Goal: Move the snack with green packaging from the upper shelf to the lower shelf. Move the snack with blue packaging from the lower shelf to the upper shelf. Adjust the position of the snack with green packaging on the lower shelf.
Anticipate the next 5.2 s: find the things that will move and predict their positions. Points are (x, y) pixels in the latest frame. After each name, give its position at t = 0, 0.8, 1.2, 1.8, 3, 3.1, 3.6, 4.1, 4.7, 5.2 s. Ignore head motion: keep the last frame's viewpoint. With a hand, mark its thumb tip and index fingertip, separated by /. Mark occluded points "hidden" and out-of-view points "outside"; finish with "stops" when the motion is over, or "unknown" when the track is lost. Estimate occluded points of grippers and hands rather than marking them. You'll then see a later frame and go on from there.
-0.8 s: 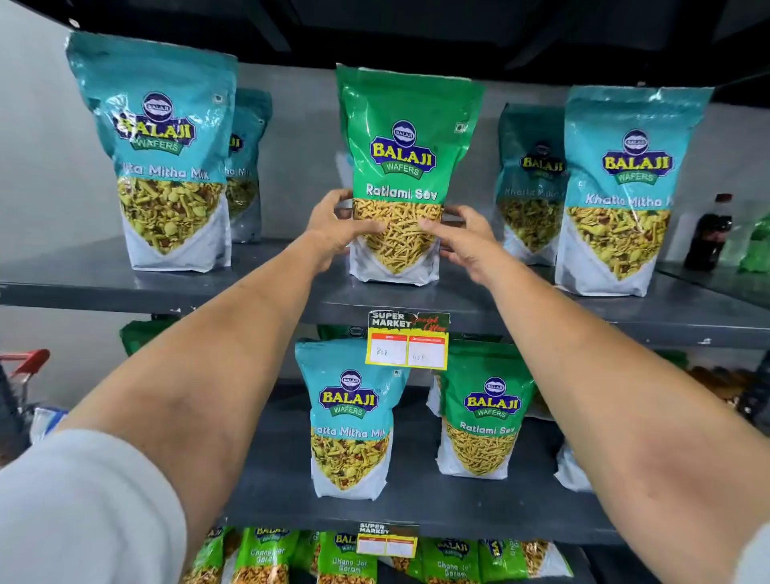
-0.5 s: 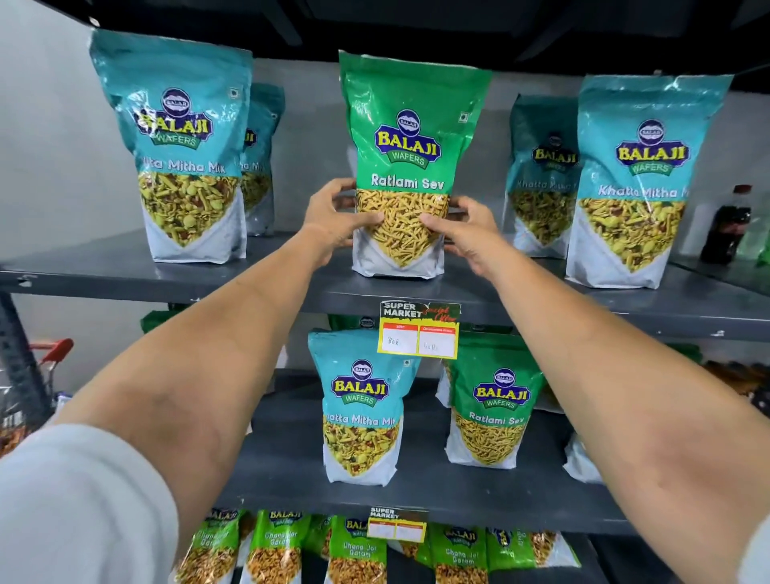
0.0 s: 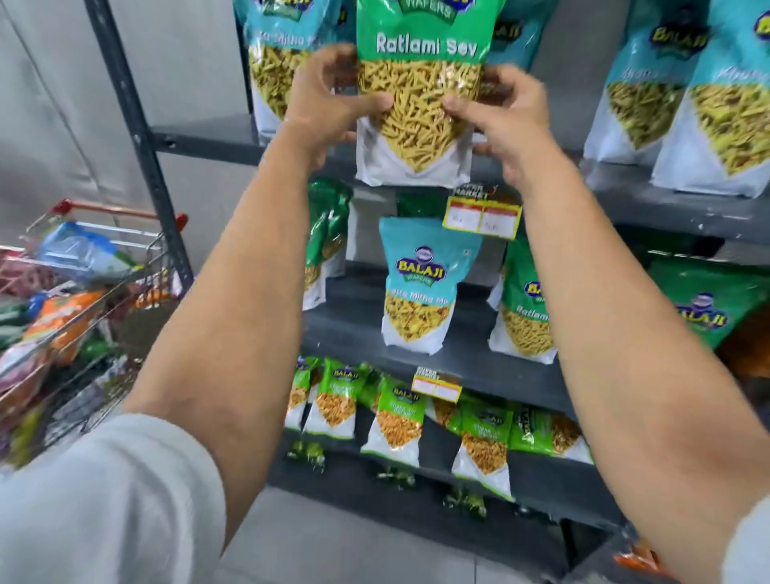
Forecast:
green Balaji Ratlami Sev pouch: (419, 58) (331, 257) (342, 265) stops
blue Balaji Khatta Mitha Mix pouch: (422, 284) (422, 284) (422, 284) (422, 284) (442, 302) (443, 272) (493, 37) (494, 60) (495, 164) (495, 164)
left hand: (395, 100)/(359, 66) (314, 302)/(302, 277) (331, 305)/(319, 284) (404, 332)/(377, 302) (420, 369)/(395, 322) (427, 345)/(394, 296) (479, 105)/(436, 86) (471, 112)/(447, 91) (409, 99)/(398, 105) (323, 288)/(305, 271)
right hand: (437, 90)/(470, 75) (338, 303)/(360, 291) (351, 306)/(372, 299) (425, 316)/(452, 316) (451, 376)/(471, 347) (454, 351)/(475, 321) (504, 124)/(525, 117) (505, 121)/(523, 110) (493, 111)/(500, 108) (358, 293)/(373, 276)

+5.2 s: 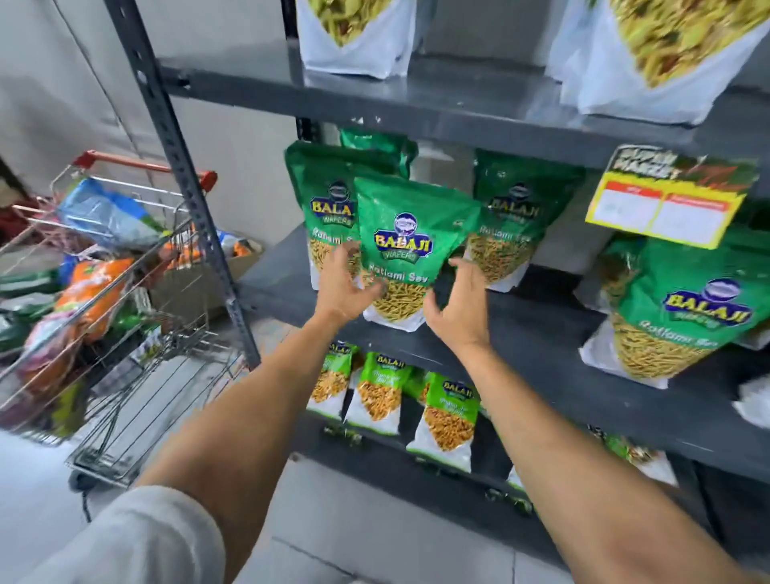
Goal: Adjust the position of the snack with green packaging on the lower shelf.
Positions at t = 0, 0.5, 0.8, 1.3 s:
green Balaji Ratlami Sev pouch: (404, 250) (410, 253) (477, 250) (509, 267)
left hand: (384, 281)/(359, 255) (394, 310)/(370, 274) (457, 311)/(433, 275) (484, 325)/(462, 284)
right hand: (430, 291)/(448, 267) (405, 314)/(433, 289) (467, 315)/(497, 289) (497, 331)/(526, 311)

